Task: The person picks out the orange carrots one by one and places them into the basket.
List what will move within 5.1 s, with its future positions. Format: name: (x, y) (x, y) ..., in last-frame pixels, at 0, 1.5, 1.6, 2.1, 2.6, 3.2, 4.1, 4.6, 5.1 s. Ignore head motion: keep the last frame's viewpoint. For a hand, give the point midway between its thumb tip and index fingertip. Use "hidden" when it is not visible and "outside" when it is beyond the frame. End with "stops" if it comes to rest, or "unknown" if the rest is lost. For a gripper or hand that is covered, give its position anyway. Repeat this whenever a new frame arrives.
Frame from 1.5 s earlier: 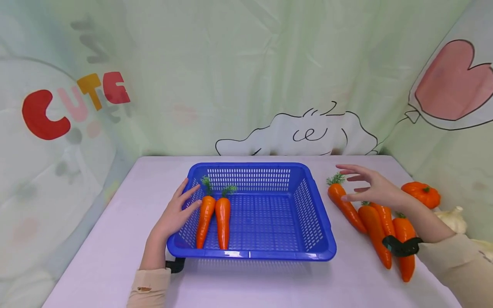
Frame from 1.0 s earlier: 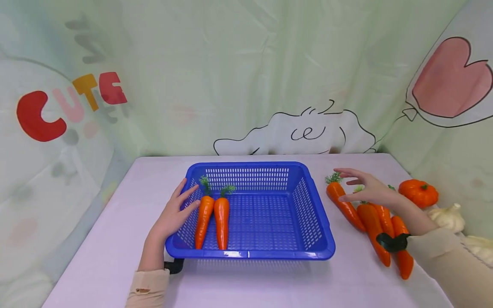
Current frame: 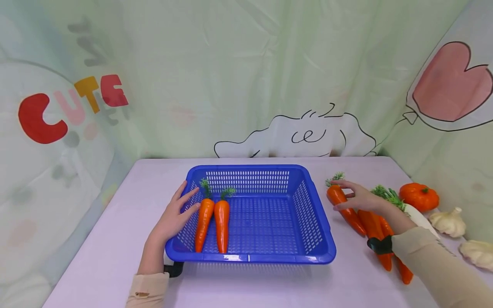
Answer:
orange toy carrot with green leaves: (344, 207) (341, 202) (342, 202) (344, 198) (334, 195) (315, 194) (283, 187) (265, 189) (253, 191)
right hand: (342, 194) (345, 191) (346, 190) (349, 184) (340, 180) (320, 179) (288, 174) (270, 177) (258, 180)

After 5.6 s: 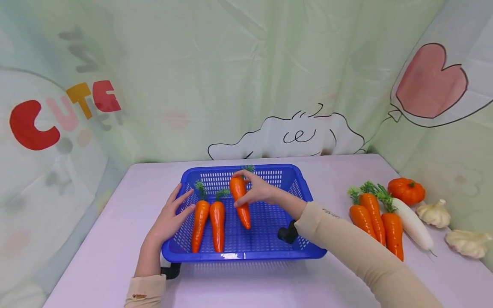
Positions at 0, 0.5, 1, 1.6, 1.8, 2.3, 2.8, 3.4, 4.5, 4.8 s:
orange toy carrot with green leaves: (241, 200) (236, 210) (237, 217) (236, 220) stops
right hand: (245, 190) (241, 201) (240, 208) (240, 211) (240, 210) (243, 203) (250, 188) (273, 177) (342, 182) (352, 191)

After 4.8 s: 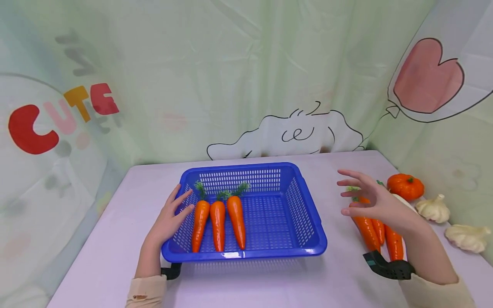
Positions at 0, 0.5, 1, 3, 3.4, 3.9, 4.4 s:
orange toy carrot with green leaves: (366, 228) (366, 228) (366, 228) (350, 224) (349, 223) (350, 217) (350, 206)
right hand: (350, 188) (366, 197) (374, 200) (351, 216) (352, 214) (355, 208) (357, 196)

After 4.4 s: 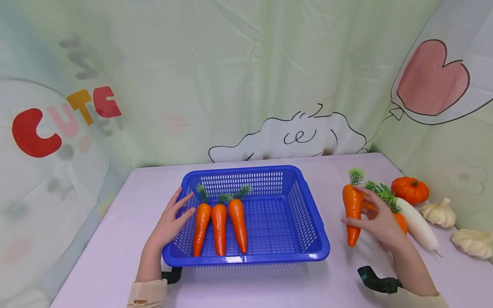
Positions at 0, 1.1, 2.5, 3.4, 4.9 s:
orange toy carrot with green leaves: (353, 212) (323, 187) (268, 190) (256, 200) (253, 221)
right hand: (360, 200) (330, 175) (273, 181) (260, 194) (259, 211)

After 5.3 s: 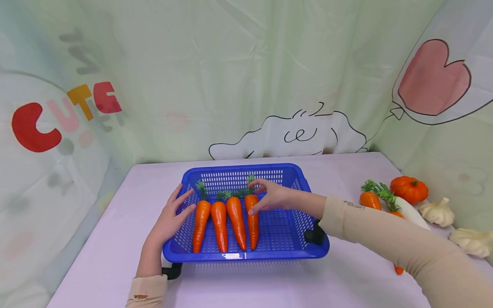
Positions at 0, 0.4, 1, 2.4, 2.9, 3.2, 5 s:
orange toy carrot with green leaves: (398, 269) (398, 269) (398, 269) (398, 269) (398, 269) (398, 269) (393, 239)
right hand: (260, 199) (266, 189) (297, 180) (390, 190) (402, 204) (406, 207) (395, 225)

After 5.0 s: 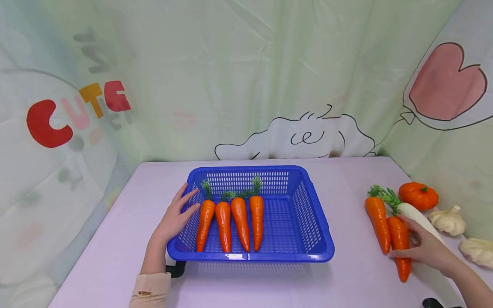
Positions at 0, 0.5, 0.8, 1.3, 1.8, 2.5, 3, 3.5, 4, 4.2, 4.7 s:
orange toy carrot with green leaves: (401, 246) (401, 245) (402, 240) (394, 228) (376, 215) (343, 200) (320, 197) (294, 196) (274, 192) (266, 192) (245, 192)
right hand: (404, 231) (406, 229) (406, 222) (399, 213) (383, 199) (352, 186) (328, 181) (301, 182) (281, 180) (272, 180) (251, 181)

